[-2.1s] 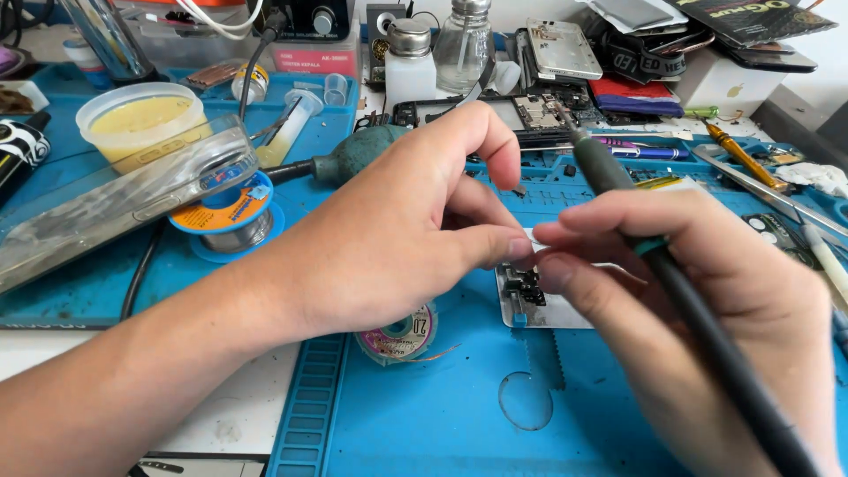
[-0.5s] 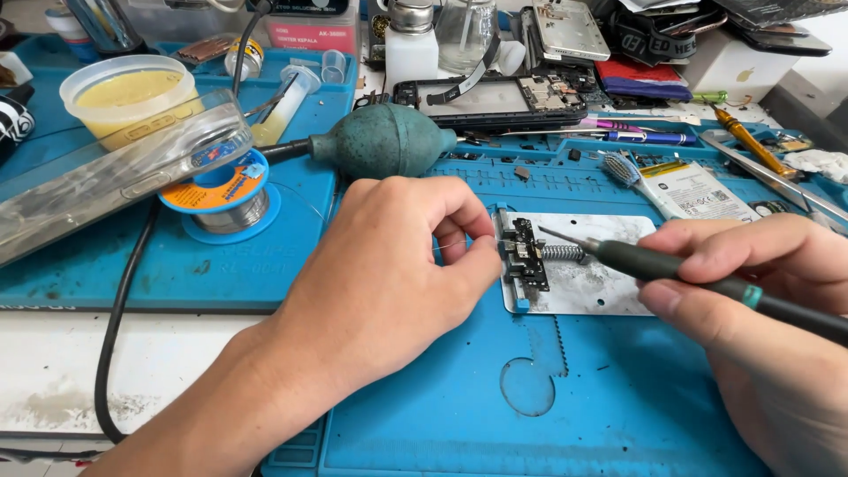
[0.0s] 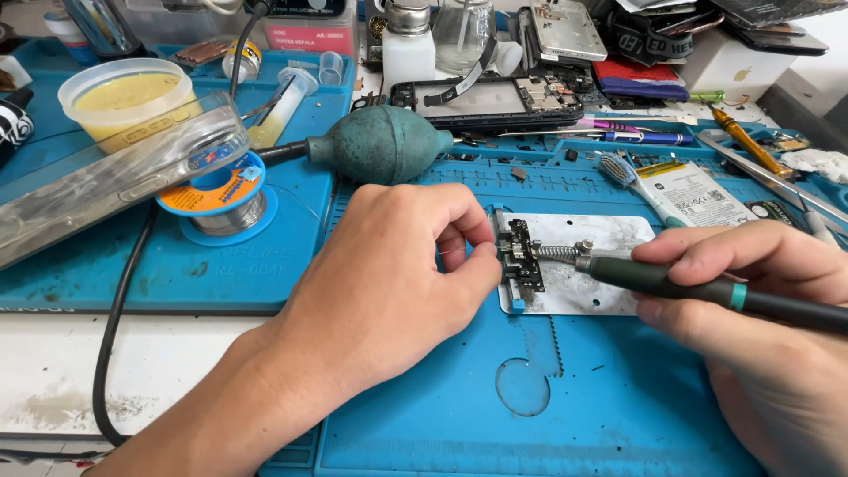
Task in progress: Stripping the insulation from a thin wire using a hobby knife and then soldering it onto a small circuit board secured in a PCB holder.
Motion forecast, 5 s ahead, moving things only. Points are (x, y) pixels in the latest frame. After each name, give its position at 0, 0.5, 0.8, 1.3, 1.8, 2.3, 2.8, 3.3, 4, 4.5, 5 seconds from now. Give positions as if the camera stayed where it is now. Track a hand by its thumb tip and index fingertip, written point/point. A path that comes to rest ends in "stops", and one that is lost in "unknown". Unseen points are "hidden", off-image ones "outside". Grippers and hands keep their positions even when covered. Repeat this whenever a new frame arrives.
left hand: (485, 255)/(481, 271) (480, 261)/(477, 276) (482, 262)/(477, 277) (483, 263)/(479, 277) (483, 264)/(480, 278) (483, 264)/(481, 278) (482, 265)/(481, 279) (482, 265)/(482, 280) (484, 254)/(481, 268) (454, 213)/(465, 225) (432, 230)/(441, 208)

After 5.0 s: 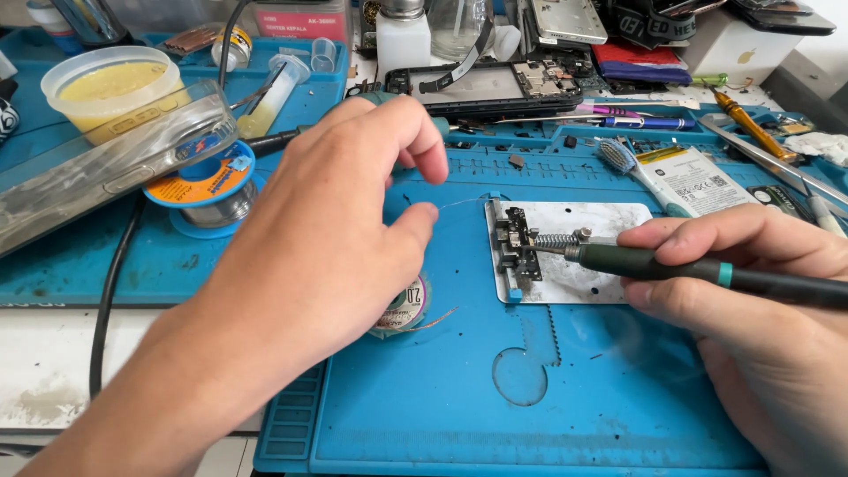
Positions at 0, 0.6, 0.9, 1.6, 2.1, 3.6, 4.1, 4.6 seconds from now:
soldering iron with dark green grip: (725, 274) (726, 277) (722, 278) (714, 278) (709, 282) (715, 279) (714, 286) (718, 290)
metal tweezers: hidden hidden hidden hidden hidden hidden (694, 27) (443, 94)
left hand: (426, 217)/(434, 195) (477, 211)/(472, 161) (668, 70)/(690, 92) outside (756, 144)/(775, 170) (820, 96)/(834, 112) (669, 8)/(690, 37) (463, 145)/(457, 117)
right hand: (638, 294)/(667, 254) (638, 296)/(668, 256) (634, 299)/(661, 257) (626, 290)/(647, 262) (621, 296)/(648, 268) (626, 291)/(653, 263) (626, 308)/(655, 267) (631, 310)/(663, 272)

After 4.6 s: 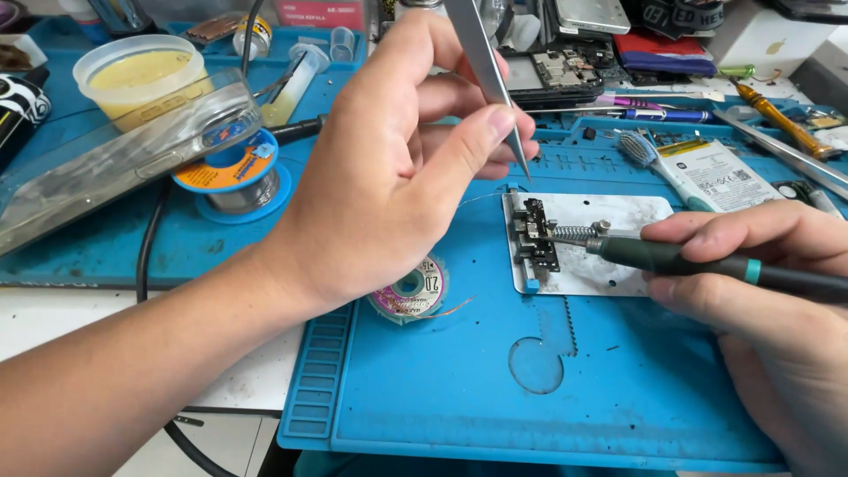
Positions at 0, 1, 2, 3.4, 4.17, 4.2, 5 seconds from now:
metal tweezers: (485, 66) (509, 108) (504, 107) (506, 109) (507, 108) (507, 108) (498, 103)
left hand: (503, 118)/(497, 90) (524, 177)/(510, 157) (522, 172)/(504, 155) (520, 179)/(518, 151) (524, 180)/(527, 152) (523, 180)/(527, 152) (518, 172)/(511, 149)

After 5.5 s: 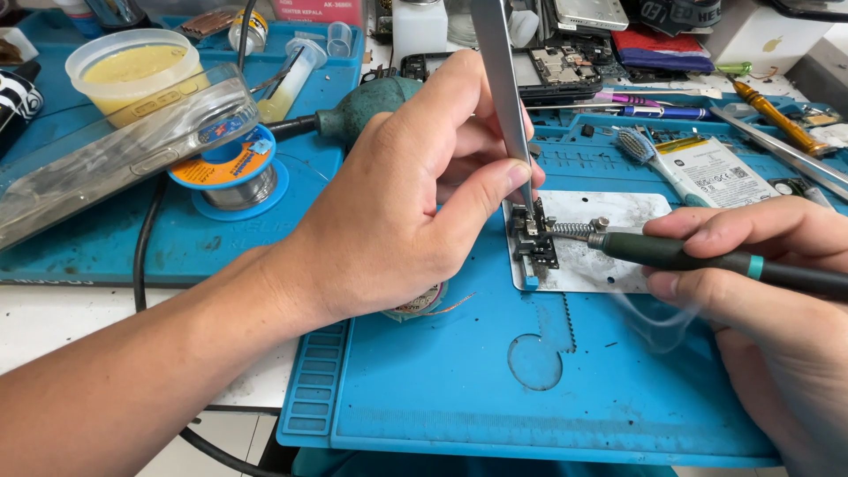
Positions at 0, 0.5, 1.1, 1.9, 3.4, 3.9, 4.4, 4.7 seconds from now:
soldering iron with dark green grip: (755, 268) (755, 267) (760, 264) (759, 263) (760, 223) (793, 145) (715, 132) (712, 135)
metal tweezers: (506, 98) (505, 100) (508, 105) (512, 107) (449, 208) (471, 151) (488, 166) (490, 181)
left hand: (524, 168)/(518, 144) (523, 169)/(522, 144) (525, 171)/(519, 148) (526, 171)/(525, 145) (417, 242)/(402, 278) (501, 212)/(443, 215) (499, 214)/(485, 219) (513, 225)/(493, 235)
right hand: (664, 289)/(700, 246) (666, 287)/(701, 245) (665, 283)/(704, 242) (667, 283)/(706, 242) (715, 233)/(737, 193) (772, 164)/(763, 89) (670, 172)/(665, 135) (674, 172)/(662, 144)

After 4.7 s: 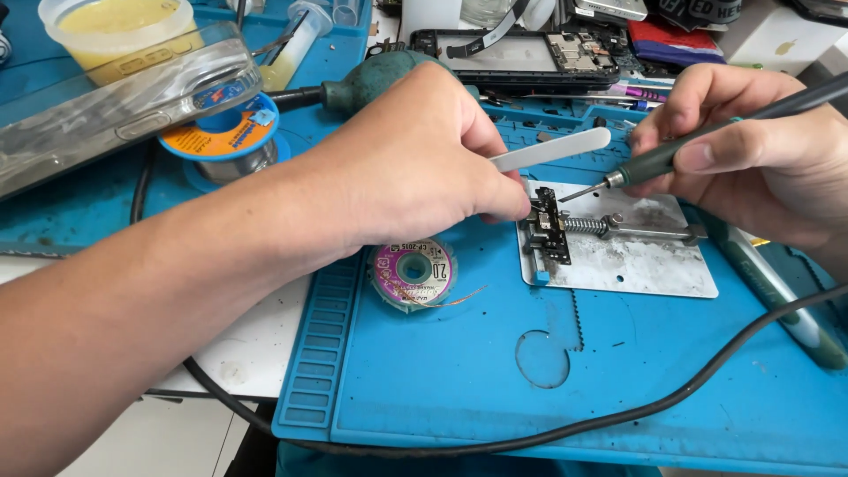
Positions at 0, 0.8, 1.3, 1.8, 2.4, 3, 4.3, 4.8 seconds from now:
soldering iron with dark green grip: (733, 127) (716, 135) stops
metal tweezers: (507, 160) (513, 165) (512, 166) (513, 167) (513, 167) (515, 171) (514, 171) (520, 176)
right hand: (690, 164)/(680, 134) (663, 176)/(663, 142) stops

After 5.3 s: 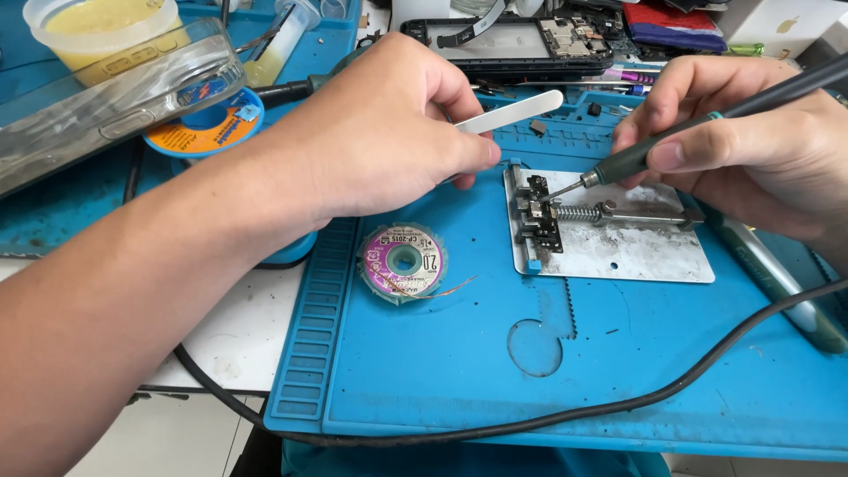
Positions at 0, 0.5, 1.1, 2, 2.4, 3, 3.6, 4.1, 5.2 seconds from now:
metal tweezers: (470, 127) (503, 49) (531, 73) (532, 74) (528, 73) (533, 76) stops
left hand: (499, 151)/(472, 179) (484, 84)/(495, 111) (554, 94)/(553, 79) (554, 116)/(548, 107) (552, 107)/(548, 105) (555, 114)/(550, 106) (551, 116)/(543, 115) stops

